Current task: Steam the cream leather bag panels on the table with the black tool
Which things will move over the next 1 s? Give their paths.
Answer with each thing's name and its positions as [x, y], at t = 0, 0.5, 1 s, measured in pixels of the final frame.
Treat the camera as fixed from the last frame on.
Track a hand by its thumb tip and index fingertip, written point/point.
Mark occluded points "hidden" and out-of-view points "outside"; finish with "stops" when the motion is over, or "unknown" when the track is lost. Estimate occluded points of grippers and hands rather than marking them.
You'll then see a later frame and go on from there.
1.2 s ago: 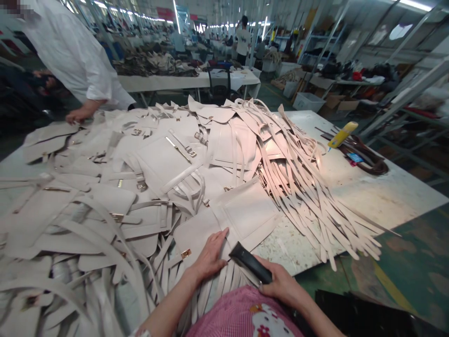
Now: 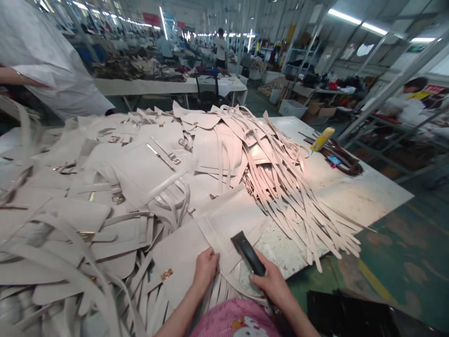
black nozzle tool with hose: [248, 255] [268, 225] [270, 241]
right hand: [255, 276]/[253, 248] [266, 227]/[266, 226] [275, 254]/[271, 242]

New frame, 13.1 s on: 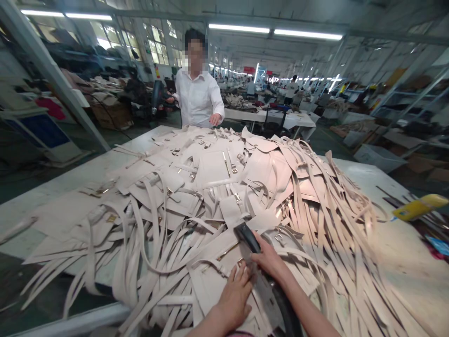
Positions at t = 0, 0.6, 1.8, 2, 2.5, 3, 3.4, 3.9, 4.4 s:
black nozzle tool with hose: [250, 241] [250, 227] [207, 255] [225, 247] [199, 292] [206, 285] [204, 283] [276, 267] hidden
cream bag panel with zipper and buckles: [228, 276] [224, 273] [231, 255] [217, 246] [218, 252] [219, 249] [219, 250] [220, 253] [222, 252]
left hand: [255, 311]/[256, 277] [237, 306]/[244, 281] [206, 280]/[205, 282] [189, 263]/[187, 265] [177, 267]/[192, 275] [186, 283]/[191, 276] [184, 281]/[191, 273] [214, 291]/[211, 290] [217, 282]/[222, 276]
right hand: [253, 255]/[249, 230] [251, 243]/[252, 221] [219, 274]/[211, 245] [233, 265]/[228, 235] [217, 316]/[195, 284] [223, 307]/[206, 273] [220, 307]/[206, 273] [276, 287]/[284, 265] unknown

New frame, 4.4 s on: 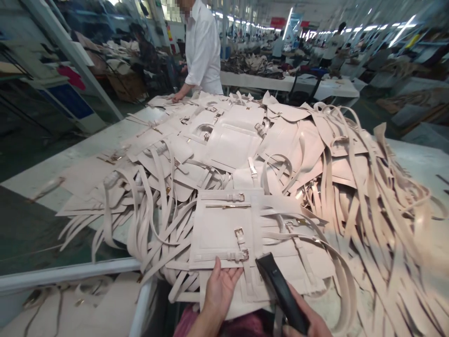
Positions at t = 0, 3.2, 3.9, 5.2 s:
black nozzle tool with hose: hidden outside [303, 320] [282, 243]
cream bag panel with zipper and buckles: [228, 228] [198, 278] stops
left hand: [220, 257]/[226, 252] [262, 293]/[272, 275] [257, 281]/[270, 275] [264, 304]/[269, 294]

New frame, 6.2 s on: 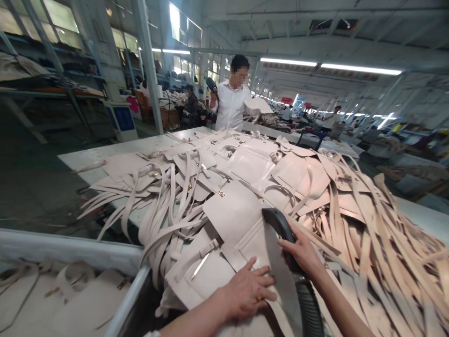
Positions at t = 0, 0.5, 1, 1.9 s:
black nozzle tool with hose: [281, 228] [241, 258] [242, 258] [249, 280]
cream bag panel with gold clasp: [249, 234] [255, 229] [256, 230] [263, 237]
left hand: [272, 310]/[274, 306] [260, 307]/[262, 311] [265, 318]/[273, 303] [227, 262]/[228, 257]
right hand: [281, 244]/[282, 223] [260, 290]/[242, 249] [252, 286]/[245, 245] [257, 324]/[251, 264]

